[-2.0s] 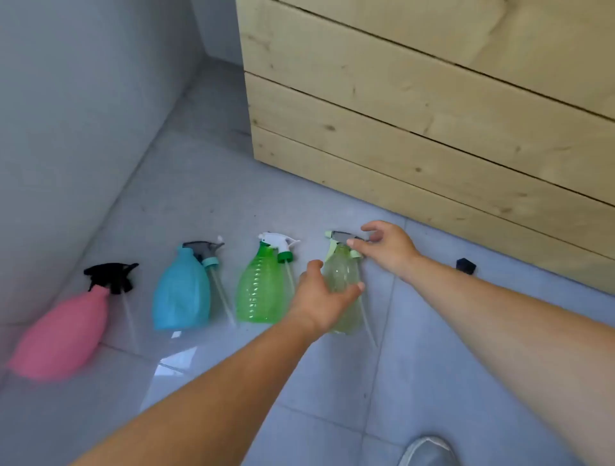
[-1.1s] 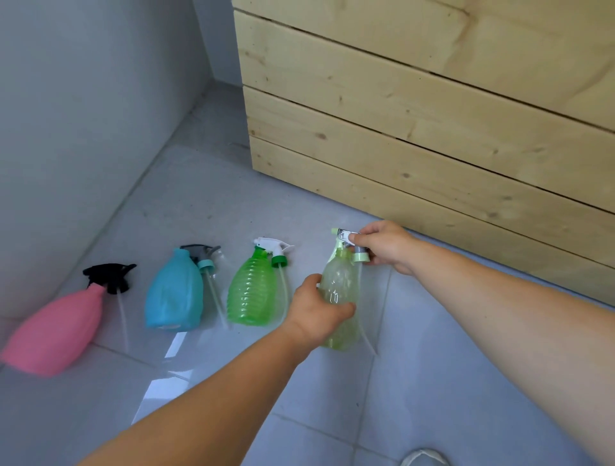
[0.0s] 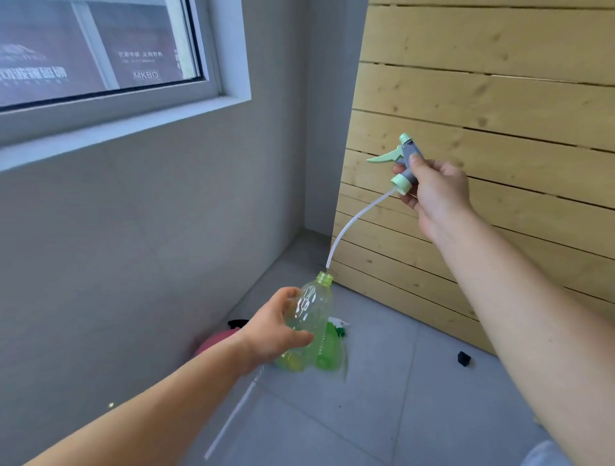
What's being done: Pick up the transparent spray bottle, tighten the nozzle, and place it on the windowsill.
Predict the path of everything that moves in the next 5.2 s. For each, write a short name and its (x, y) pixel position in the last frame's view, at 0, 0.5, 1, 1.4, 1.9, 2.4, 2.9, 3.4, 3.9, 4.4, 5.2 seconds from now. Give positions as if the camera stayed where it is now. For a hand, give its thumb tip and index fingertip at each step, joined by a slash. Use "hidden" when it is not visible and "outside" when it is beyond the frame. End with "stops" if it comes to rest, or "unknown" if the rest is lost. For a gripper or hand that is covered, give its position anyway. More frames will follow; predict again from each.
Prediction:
transparent pale green bottle: (307, 320) (312, 304) (314, 283) (314, 287) (316, 288) (313, 288) (314, 287) (313, 279) (312, 275) (277, 213) (171, 62)
gray and mint spray nozzle: (406, 157) (356, 195) (337, 197) (340, 201) (343, 202) (339, 202) (340, 199) (334, 192) (333, 187) (257, 123) outside
left hand: (314, 340)/(305, 296) (313, 322)/(312, 277) (316, 294)/(325, 256) (314, 294)/(334, 260) (316, 293)/(334, 268) (313, 293)/(330, 265) (315, 292)/(330, 262) (317, 279)/(332, 263) (324, 278)/(326, 269) (272, 197)/(284, 198) (171, 53)/(156, 40)
right hand: (415, 153)/(413, 161) (361, 195)/(367, 199) (336, 208)/(337, 206) (336, 229)/(331, 213) (335, 226)/(338, 220) (326, 221)/(326, 216) (331, 228)/(332, 221) (334, 218)/(335, 215) (333, 212)/(330, 210) (290, 212)/(286, 194) (182, 68)/(186, 54)

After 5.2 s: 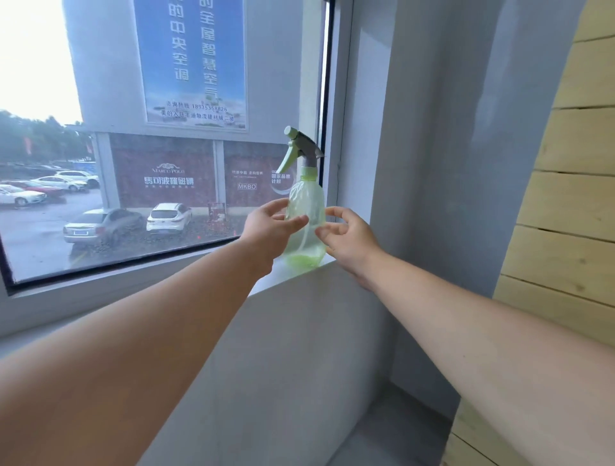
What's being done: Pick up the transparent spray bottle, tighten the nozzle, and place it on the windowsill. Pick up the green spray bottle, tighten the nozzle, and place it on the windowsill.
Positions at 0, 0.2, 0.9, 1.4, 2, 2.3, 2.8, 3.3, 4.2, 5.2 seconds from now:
gray and mint spray nozzle: (303, 146) (293, 149) (295, 159) stops
white and green spray nozzle: outside outside outside outside outside outside outside outside (530, 439) (546, 453)
left hand: (309, 216)/(294, 200) (302, 214)/(284, 198) (292, 223)/(260, 204) (396, 351)/(391, 359) outside outside outside outside outside outside
right hand: (315, 229)/(321, 214) (307, 227)/(311, 212) (312, 234)/(324, 217) (434, 380)/(435, 368) outside outside outside outside outside outside

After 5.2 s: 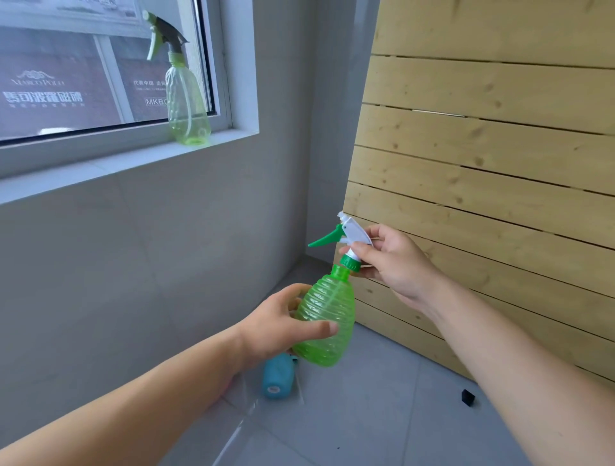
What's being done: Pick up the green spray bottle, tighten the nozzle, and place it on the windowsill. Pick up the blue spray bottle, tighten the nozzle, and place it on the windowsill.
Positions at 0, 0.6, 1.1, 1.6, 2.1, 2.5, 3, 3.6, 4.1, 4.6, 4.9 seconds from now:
green ribbed bottle: (326, 318) (328, 322) (332, 321) (333, 319) (329, 315) (318, 284) (217, 180) (145, 127) (141, 124) (131, 123) (131, 123)
white and green spray nozzle: (351, 233) (346, 242) (348, 242) (347, 240) (339, 237) (320, 212) (188, 96) (100, 42) (97, 48) stops
left hand: (339, 331)/(326, 300) (335, 328)/(334, 301) (337, 325)/(337, 302) (341, 324)/(338, 300) (334, 322)/(334, 297) (329, 289)/(320, 267) (202, 173)/(208, 157) (128, 111)/(118, 102) (121, 111)/(107, 103) (189, 185)/(184, 193) (261, 309)/(248, 308)
right hand: (353, 245)/(352, 240) (341, 268)/(338, 252) (334, 260)/(335, 253) (341, 263)/(336, 255) (338, 265)/(340, 261) (339, 249)/(334, 249) (227, 172)/(218, 149) (139, 115)/(149, 98) (136, 121)/(147, 95) (234, 202)/(236, 200) (286, 294)/(289, 293)

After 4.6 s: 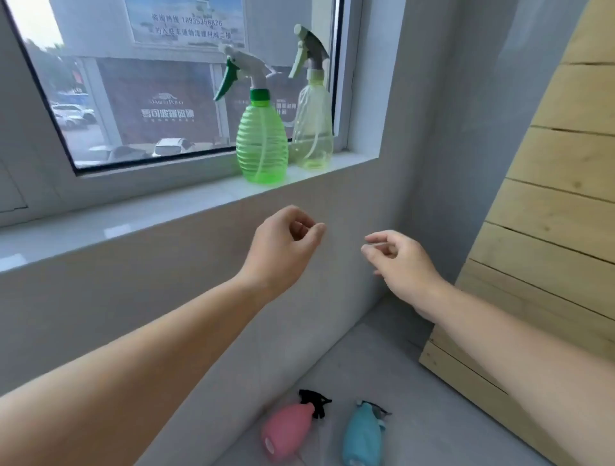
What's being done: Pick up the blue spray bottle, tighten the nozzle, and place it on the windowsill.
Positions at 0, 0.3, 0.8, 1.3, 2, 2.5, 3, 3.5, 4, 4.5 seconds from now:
blue bottle: (362, 437) (362, 437) (362, 437) (364, 450) (390, 428) (438, 421) (466, 427) (462, 428) (459, 425) (468, 418)
gray and blue spray nozzle: (377, 410) (377, 410) (377, 410) (372, 417) (419, 351) (502, 272) (517, 316) (516, 316) (501, 323) (493, 316)
left hand: (321, 224)/(313, 232) (367, 376)/(346, 366) (383, 433)/(354, 421) (376, 445)/(355, 448) (402, 439)/(382, 423) (458, 454)/(427, 407) outside/(456, 402) (482, 453)/(471, 400) (480, 449)/(473, 396) (482, 397)/(476, 407)
right hand: (363, 247)/(363, 243) (398, 361)/(400, 359) (388, 415)/(393, 412) (374, 417)/(383, 419) (420, 358)/(422, 356) (507, 284)/(503, 280) (526, 341)/(508, 327) (511, 359)/(494, 325) (493, 354)/(477, 330) (487, 339)/(479, 344)

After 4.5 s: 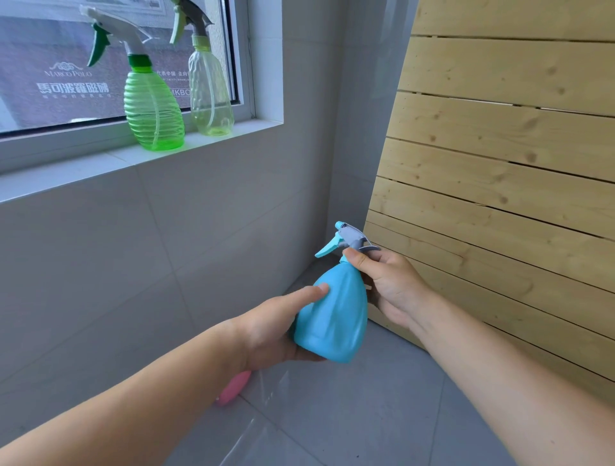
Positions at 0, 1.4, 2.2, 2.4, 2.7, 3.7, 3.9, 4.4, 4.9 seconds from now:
blue bottle: (333, 312) (332, 322) (329, 316) (326, 308) (284, 253) (64, 119) stops
gray and blue spray nozzle: (351, 237) (330, 241) (332, 231) (338, 223) (273, 166) (6, 5) (2, 12) outside outside
left hand: (334, 291)/(341, 305) (335, 307)/(340, 315) (337, 292)/(346, 300) (329, 285)/(343, 298) (283, 231)/(293, 237) (40, 118)/(48, 100) (37, 121)/(40, 101) (11, 111)/outside (181, 241)/(178, 250)
right hand: (343, 253)/(340, 259) (334, 253)/(321, 258) (340, 243)/(324, 249) (347, 236)/(327, 244) (314, 248)/(297, 226) (77, 124)/(84, 80) (69, 126)/(76, 83) (73, 125)/(103, 83) (235, 232)/(236, 233)

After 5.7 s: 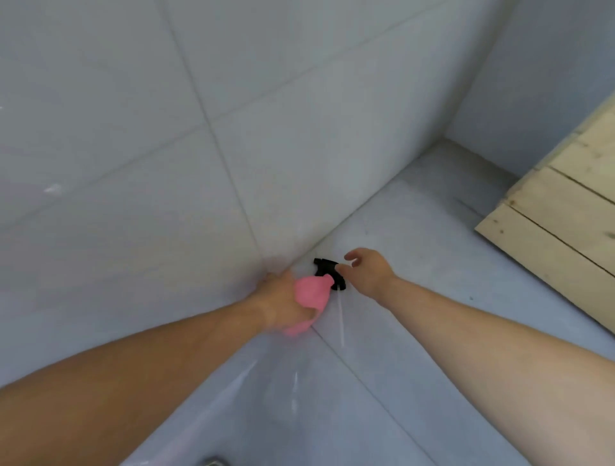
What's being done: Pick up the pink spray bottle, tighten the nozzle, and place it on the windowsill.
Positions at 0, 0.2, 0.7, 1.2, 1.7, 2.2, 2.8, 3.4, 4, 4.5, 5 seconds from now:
pink bottle: (307, 302) (305, 305) (294, 309) (343, 276) (530, 361) outside hidden outside outside outside outside
black spray nozzle: (330, 271) (330, 270) (333, 275) (495, 168) hidden hidden hidden hidden hidden hidden hidden
left hand: (321, 316)/(292, 277) (317, 316)/(291, 296) (306, 310)/(282, 300) (359, 295)/(331, 263) unknown
right hand: (337, 265)/(346, 259) (329, 269)/(340, 263) (332, 283)/(343, 288) (489, 175)/(493, 184) unknown

